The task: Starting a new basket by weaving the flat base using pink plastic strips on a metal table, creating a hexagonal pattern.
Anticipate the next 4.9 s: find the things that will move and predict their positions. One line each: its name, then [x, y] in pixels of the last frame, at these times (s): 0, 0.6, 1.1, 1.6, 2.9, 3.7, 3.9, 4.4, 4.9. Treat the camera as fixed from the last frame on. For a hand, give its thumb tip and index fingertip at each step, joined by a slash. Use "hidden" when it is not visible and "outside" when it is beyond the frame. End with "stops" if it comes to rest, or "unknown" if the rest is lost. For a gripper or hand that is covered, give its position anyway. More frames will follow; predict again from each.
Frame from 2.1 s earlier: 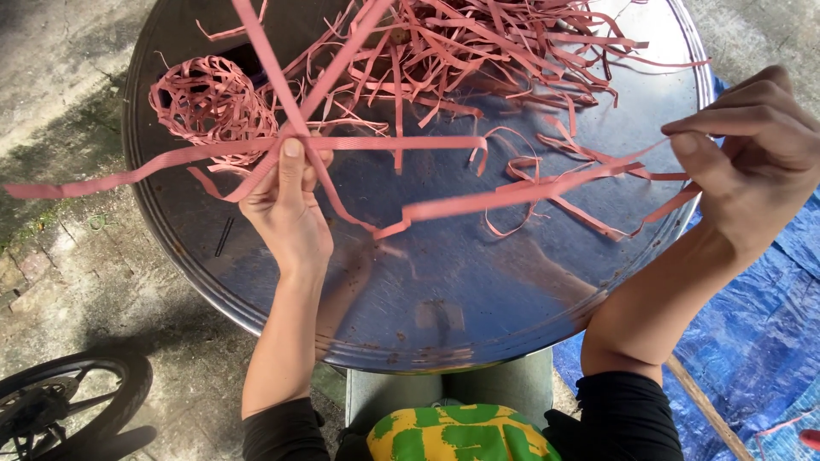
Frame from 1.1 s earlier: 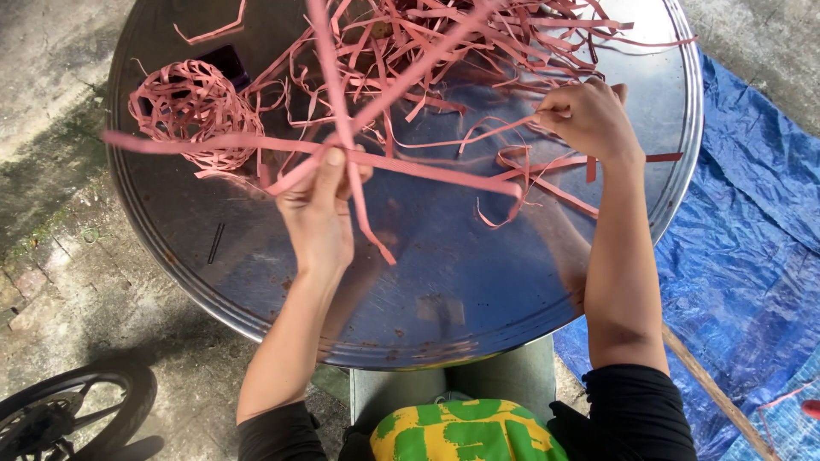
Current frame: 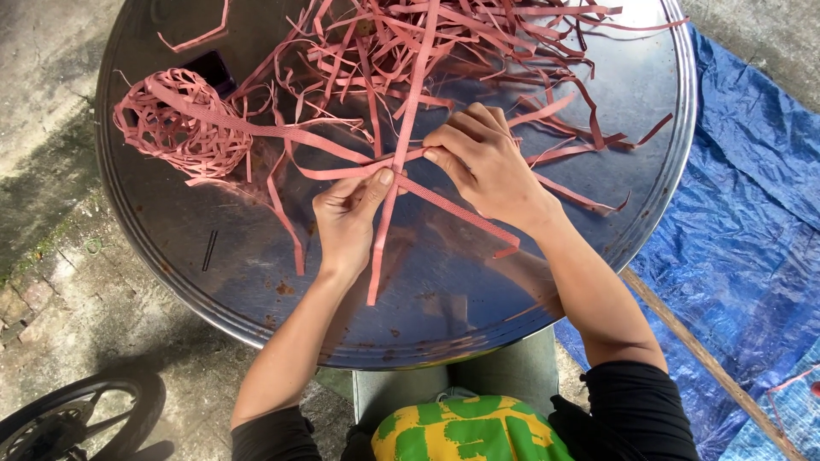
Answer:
crossed pink strips forming a basket base: [393, 170] [413, 177] [412, 178] [415, 133] [377, 146] [294, 128] [326, 137] [363, 147] [364, 143]
left hand: [386, 176]/[384, 163] [419, 190]/[417, 173] [410, 188]/[403, 177] [352, 177]/[366, 153] [374, 167]/[373, 149] [293, 129]/[297, 135] [328, 140]/[329, 133] [367, 150]/[362, 145] [366, 148]/[366, 141]
right hand: [428, 147]/[428, 154] [436, 147]/[434, 152] [413, 214]/[420, 178] [501, 97]/[514, 87] [416, 152]/[419, 165] [678, 15]/[679, 29] [632, 30]/[671, 27] [417, 166]/[415, 130] [430, 148]/[431, 134]

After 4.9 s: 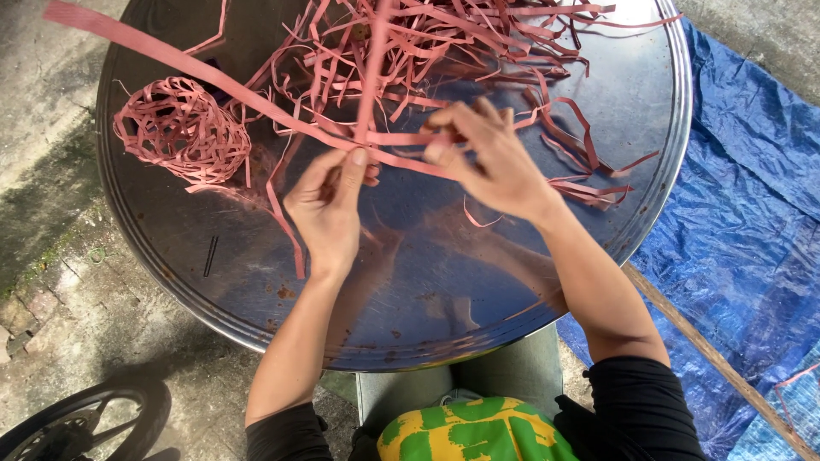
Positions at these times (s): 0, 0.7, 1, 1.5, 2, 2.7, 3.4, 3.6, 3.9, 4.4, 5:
crossed pink strips forming a basket base: [360, 147] [455, 208] [423, 185] [399, 166] [403, 173] [398, 173] [400, 173] [400, 172] [390, 168] [186, 162] [187, 117]
left hand: [363, 152]/[362, 146] [454, 215]/[456, 216] [420, 189]/[424, 186] [401, 178]/[392, 164] [405, 182]/[399, 172] [404, 182]/[399, 176] [408, 181]/[399, 169] [404, 182]/[397, 168] [386, 173]/[386, 174] [185, 168]/[185, 166] [187, 128]/[194, 118]
right hand: [425, 152]/[427, 137] [571, 77]/[570, 104] [507, 149]/[503, 154] [442, 129]/[427, 137] [441, 130]/[423, 150] [433, 145]/[421, 149] [423, 138]/[416, 146] [425, 136]/[412, 144] [415, 135]/[405, 137] [615, 56]/[608, 58] [573, 47]/[572, 61]

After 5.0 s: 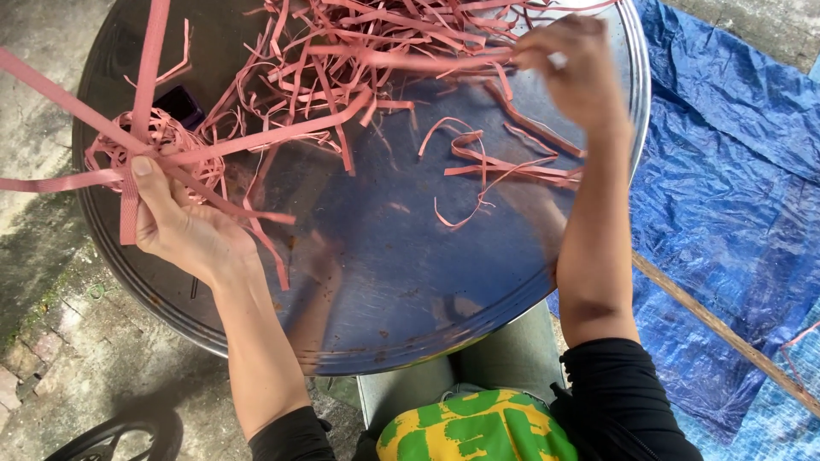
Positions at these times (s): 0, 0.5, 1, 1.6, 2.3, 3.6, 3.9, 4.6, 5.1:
crossed pink strips forming a basket base: [140, 156] [171, 156] [131, 163] [271, 151] [286, 155] [292, 155] [298, 157] [296, 152] [273, 151]
long pink plastic strip: [448, 63] [486, 212] [529, 108] [409, 201] [375, 115] [350, 135] [352, 139] [354, 139] [347, 112]
left hand: [139, 167]/[148, 156] [171, 163]/[175, 153] [132, 169]/[129, 153] [265, 157]/[267, 146] [283, 157]/[288, 156] [287, 158]/[290, 164] [293, 160]/[295, 159] [295, 162]/[300, 163] [272, 155]/[270, 150]
right hand: [510, 44]/[514, 57] [516, 180]/[500, 188] [585, 93]/[567, 88] [392, 195]/[372, 199] [385, 109]/[372, 112] [343, 136]/[344, 142] [340, 138]/[340, 147] [343, 137]/[342, 145] [317, 151]/[332, 126]

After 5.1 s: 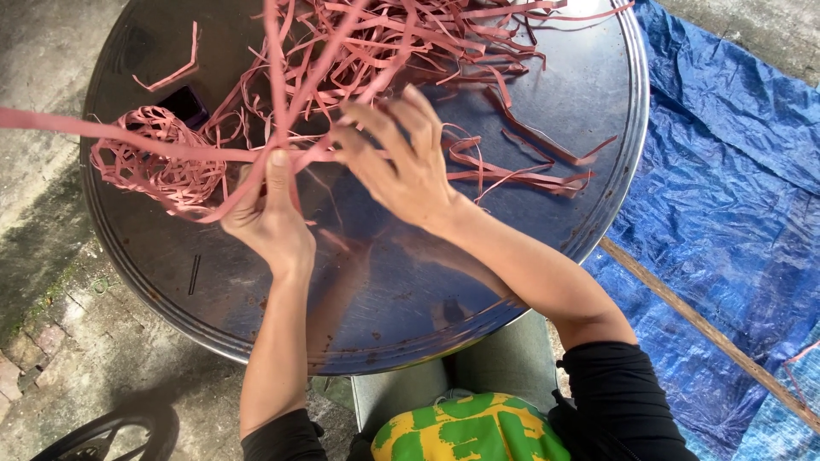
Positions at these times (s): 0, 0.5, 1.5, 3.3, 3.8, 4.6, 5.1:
crossed pink strips forming a basket base: [279, 151] [236, 161] [244, 163] [277, 161] [258, 156] stops
long pink plastic strip: [352, 115] [318, 101] [324, 104] [397, 129] [357, 115] [367, 106] [360, 110]
long pink plastic strip: hidden hidden hidden hidden [368, 105] [287, 127] [280, 127]
left hand: [278, 155]/[276, 150] [234, 164]/[240, 160] [242, 168]/[249, 163] [279, 168]/[282, 166] [255, 159]/[254, 154] [262, 161]/[264, 157] [259, 167]/[259, 159]
right hand: [322, 153]/[337, 128] [331, 190]/[326, 178] [531, 12]/[525, 17] unknown

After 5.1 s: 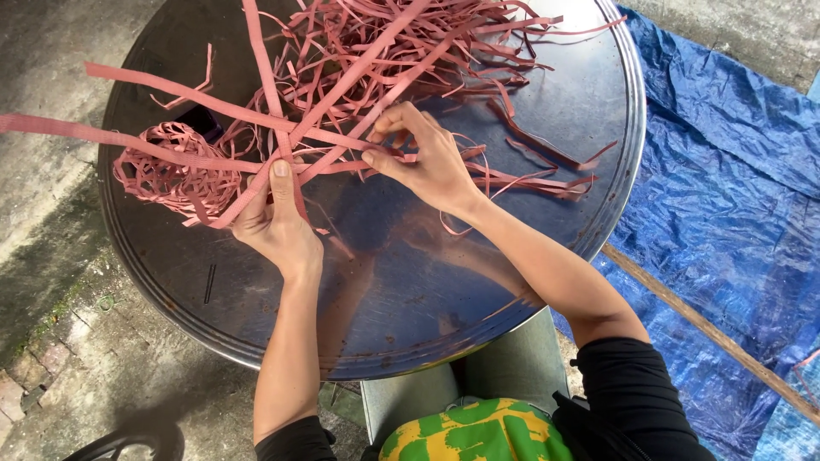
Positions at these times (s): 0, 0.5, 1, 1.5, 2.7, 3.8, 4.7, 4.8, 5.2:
crossed pink strips forming a basket base: [283, 160] [307, 164] [311, 168] [306, 163] [229, 154] [212, 160] [210, 163] [203, 162] [192, 163]
long pink plastic strip: [375, 114] [362, 159] [403, 111] [401, 103] [307, 110] [291, 113] [279, 112] [272, 111] [266, 113]
long pink plastic strip: [301, 131] [321, 135] [320, 145] [315, 141] [207, 130] [192, 134] [182, 137] [175, 137] [169, 140]
narrow pink plastic strip: hidden hidden hidden hidden hidden hidden [435, 77] [446, 64] [469, 52]
left hand: [280, 169]/[280, 161] [302, 180]/[307, 176] [309, 178]/[311, 177] [307, 180]/[303, 175] [223, 170]/[243, 177] [210, 184]/[218, 177] [206, 174]/[227, 201] [200, 175]/[228, 227] [187, 178]/[221, 228]
right hand: [366, 158]/[376, 130] [344, 143]/[337, 135] [336, 147]/[333, 151] [338, 147]/[336, 140] [500, 103]/[507, 105] [475, 188]/[471, 179] [441, 77]/[439, 81] [442, 66]/[439, 68] [482, 61]/[476, 63]

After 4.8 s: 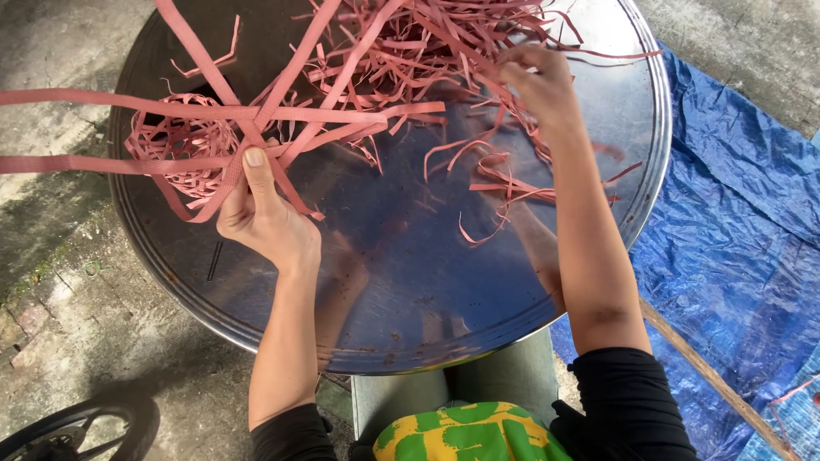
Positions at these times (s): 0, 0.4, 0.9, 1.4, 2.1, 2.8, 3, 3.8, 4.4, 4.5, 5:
crossed pink strips forming a basket base: [255, 142] [244, 142] [240, 142] [236, 143] [241, 142] [231, 143] [226, 142] [229, 139] [234, 137] [235, 137] [246, 141]
long pink plastic strip: [332, 97] [326, 99] [321, 97] [318, 100] [326, 102] [314, 102] [308, 101] [322, 89] [325, 91] [324, 91] [337, 95]
long pink plastic strip: [231, 113] [225, 115] [220, 114] [217, 116] [225, 116] [215, 116] [210, 115] [208, 114] [215, 111] [215, 110] [227, 113]
narrow pink plastic strip: [500, 70] [529, 61] [539, 71] [587, 53] [583, 56] [492, 162] [489, 174] hidden hidden hidden hidden
thin pink plastic strip: hidden hidden hidden hidden hidden hidden hidden [426, 35] [548, 80] [532, 79] [572, 132]
left hand: [250, 155]/[270, 212] [238, 157]/[263, 213] [231, 158]/[255, 215] [228, 161]/[254, 213] [236, 159]/[262, 200] [226, 172]/[237, 173] [223, 172]/[233, 166] [224, 157]/[251, 214] [227, 155]/[253, 211] [229, 154]/[254, 211] [238, 157]/[264, 209]
right hand: [495, 72]/[491, 74] [541, 72]/[535, 74] [553, 91]/[553, 89] [588, 56]/[604, 10] [552, 76]/[565, 63] [492, 180]/[496, 181] [500, 167]/[508, 173] [421, 50]/[418, 61] outside/[557, 5] [565, 15]/[555, 3] [552, 40]/[557, 31]

